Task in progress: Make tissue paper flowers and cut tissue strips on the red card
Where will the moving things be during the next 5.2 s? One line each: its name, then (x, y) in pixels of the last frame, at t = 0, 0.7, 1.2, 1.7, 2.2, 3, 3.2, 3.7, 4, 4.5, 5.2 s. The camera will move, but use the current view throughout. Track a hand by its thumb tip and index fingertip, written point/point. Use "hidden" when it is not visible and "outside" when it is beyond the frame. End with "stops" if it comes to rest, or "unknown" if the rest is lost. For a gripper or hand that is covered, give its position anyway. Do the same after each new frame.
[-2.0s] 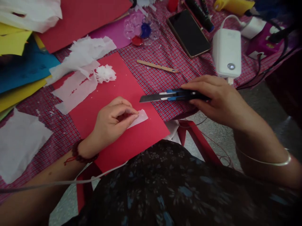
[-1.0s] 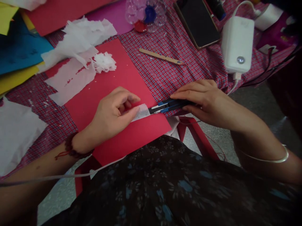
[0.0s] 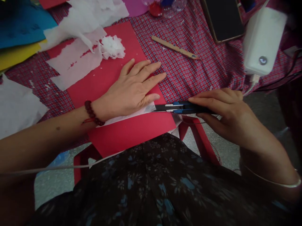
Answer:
blue and black utility knife: (183, 108) (173, 104) (170, 106) (174, 110) (172, 109) (167, 116) (172, 113) (161, 111) (150, 115) (155, 120) (148, 118)
left hand: (158, 95)/(164, 75) (160, 94)/(164, 77) (159, 99)/(169, 81) (159, 97)/(167, 75) (134, 104)/(142, 84) (134, 105)/(145, 81) (134, 105)/(145, 82) (135, 102)/(142, 83) (136, 104)/(142, 83) (136, 104)/(143, 82) (116, 111)/(125, 87)
right hand: (197, 112)/(186, 100) (188, 105)/(174, 97) (183, 108)/(170, 97) (189, 114)/(176, 104) (186, 111)/(172, 102) (181, 119)/(169, 110) (185, 116)/(174, 106) (175, 114)/(162, 105) (164, 115)/(146, 109) (169, 124)/(153, 116) (163, 121)/(151, 112)

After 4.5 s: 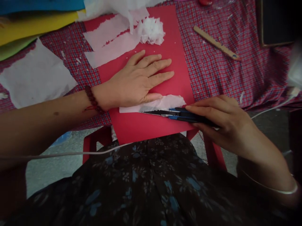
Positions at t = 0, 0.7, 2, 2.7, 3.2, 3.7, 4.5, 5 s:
blue and black utility knife: (180, 115) (173, 112) (165, 115) (151, 113) (157, 122) (210, 81) (206, 87) (206, 85)
narrow folded white tissue strip: (152, 105) (150, 104) (151, 100) (149, 98) (151, 101) (152, 100) (133, 43) outside
left hand: (163, 95)/(173, 74) (141, 98)/(153, 76) (132, 103)/(141, 80) (134, 101)/(143, 79) (133, 101)/(143, 81) (135, 106)/(138, 88) (111, 37)/(108, 46) outside
right hand: (193, 122)/(181, 109) (188, 117)/(179, 105) (179, 122)/(172, 109) (167, 119)/(154, 107) (176, 128)/(163, 118) (217, 95)/(219, 78) (232, 88)/(226, 76) (230, 83)/(221, 76)

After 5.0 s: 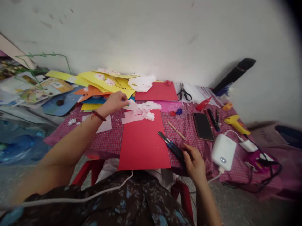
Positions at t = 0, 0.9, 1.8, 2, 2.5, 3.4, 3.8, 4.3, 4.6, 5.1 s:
blue and black utility knife: (173, 148) (180, 142) (187, 144) stops
square white tissue sheet: (100, 124) (100, 124) (100, 124) (97, 121) (122, 129) (138, 142) (137, 141) (137, 142) (137, 141) (139, 135)
left hand: (129, 102)/(126, 103) (114, 123)/(116, 117) (112, 140)/(115, 136) (103, 133)/(108, 123) (126, 138)/(128, 139) (122, 156)/(128, 152) (126, 149)/(130, 151) (127, 164)/(129, 139) (130, 162)/(132, 150) (127, 136)/(128, 129)
right hand: (184, 151)/(182, 146) (182, 149)/(184, 142) (154, 155)/(157, 145) (155, 154)/(157, 145) (155, 154)/(157, 141) (153, 155)/(150, 155) (156, 153)/(151, 151) (156, 159)/(153, 143) (151, 151)/(148, 151) (152, 140)/(153, 133)

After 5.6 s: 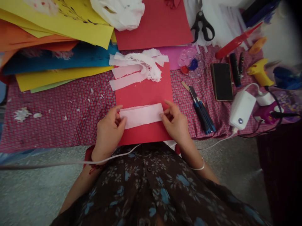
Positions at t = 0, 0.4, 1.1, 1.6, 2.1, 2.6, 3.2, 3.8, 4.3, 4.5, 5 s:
blue and black utility knife: (201, 110) (201, 110) (201, 110) (201, 110) (198, 108) (194, 110) (180, 114) (173, 118) (173, 119) (174, 121) (174, 123)
square white tissue sheet: (142, 116) (141, 114) (149, 117) (156, 114) (154, 117) (150, 119) (155, 121) (152, 120) (152, 125) (152, 125) (151, 123)
left hand: (124, 118)/(122, 107) (123, 116)/(122, 106) (151, 109)/(151, 111) (153, 108)/(153, 105) (154, 105)/(154, 101) (156, 106)/(154, 107) (159, 110)/(155, 110) (159, 109)/(160, 102) (170, 113)/(173, 99) (169, 119)/(174, 103) (162, 112)/(168, 100)
right hand: (162, 115)/(163, 102) (161, 113)/(161, 102) (159, 115)/(160, 102) (162, 116)/(158, 103) (200, 120)/(204, 111) (204, 123)/(202, 110) (195, 121)/(188, 111) (188, 122)/(179, 113) (188, 123)/(180, 114) (189, 126)/(180, 117) (189, 127)/(178, 119)

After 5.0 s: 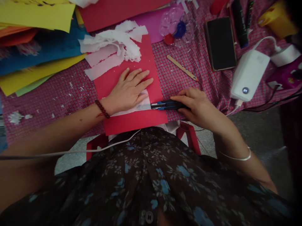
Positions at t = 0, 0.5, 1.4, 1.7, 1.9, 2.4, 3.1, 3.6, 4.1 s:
blue and black utility knife: (163, 105) (169, 110) (163, 109) (163, 109) (163, 110) (164, 110) (180, 102) stops
square white tissue sheet: (134, 108) (133, 108) (130, 107) (131, 105) (129, 105) (128, 106) (145, 102) (147, 103) (147, 104)
left hand: (147, 96)/(154, 82) (147, 94)/(154, 79) (145, 90)/(151, 76) (131, 101)/(135, 86) (130, 101)/(129, 93) (131, 100)/(130, 97) (151, 90)/(152, 92) (149, 100)/(157, 91) (150, 101)/(159, 92)
right hand: (179, 107)/(166, 100) (184, 115)/(174, 105) (178, 113)/(167, 105) (178, 113)/(168, 104) (178, 113)/(169, 104) (178, 113)/(169, 104) (197, 105)/(186, 97) (195, 106)/(184, 97) (195, 104)/(183, 96)

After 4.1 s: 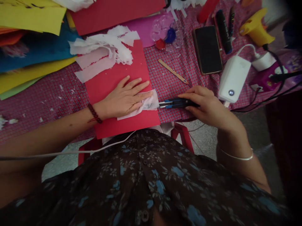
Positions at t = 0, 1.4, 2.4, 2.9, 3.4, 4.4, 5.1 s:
blue and black utility knife: (172, 104) (167, 106) (173, 112) (183, 113) (189, 111) (191, 110) (186, 111)
square white tissue sheet: (141, 106) (141, 105) (140, 106) (141, 106) (140, 106) (146, 101) (146, 102)
left hand: (142, 103)/(152, 94) (141, 100)/(147, 83) (149, 94)/(152, 78) (149, 95)/(152, 78) (148, 94)/(154, 77) (151, 105)/(148, 107) (154, 107)/(151, 106)
right hand: (186, 106)/(174, 98) (179, 108)/(167, 102) (185, 118)/(177, 106) (197, 117)/(188, 106) (201, 117)/(194, 107) (203, 118)/(197, 107) (199, 118)/(192, 107)

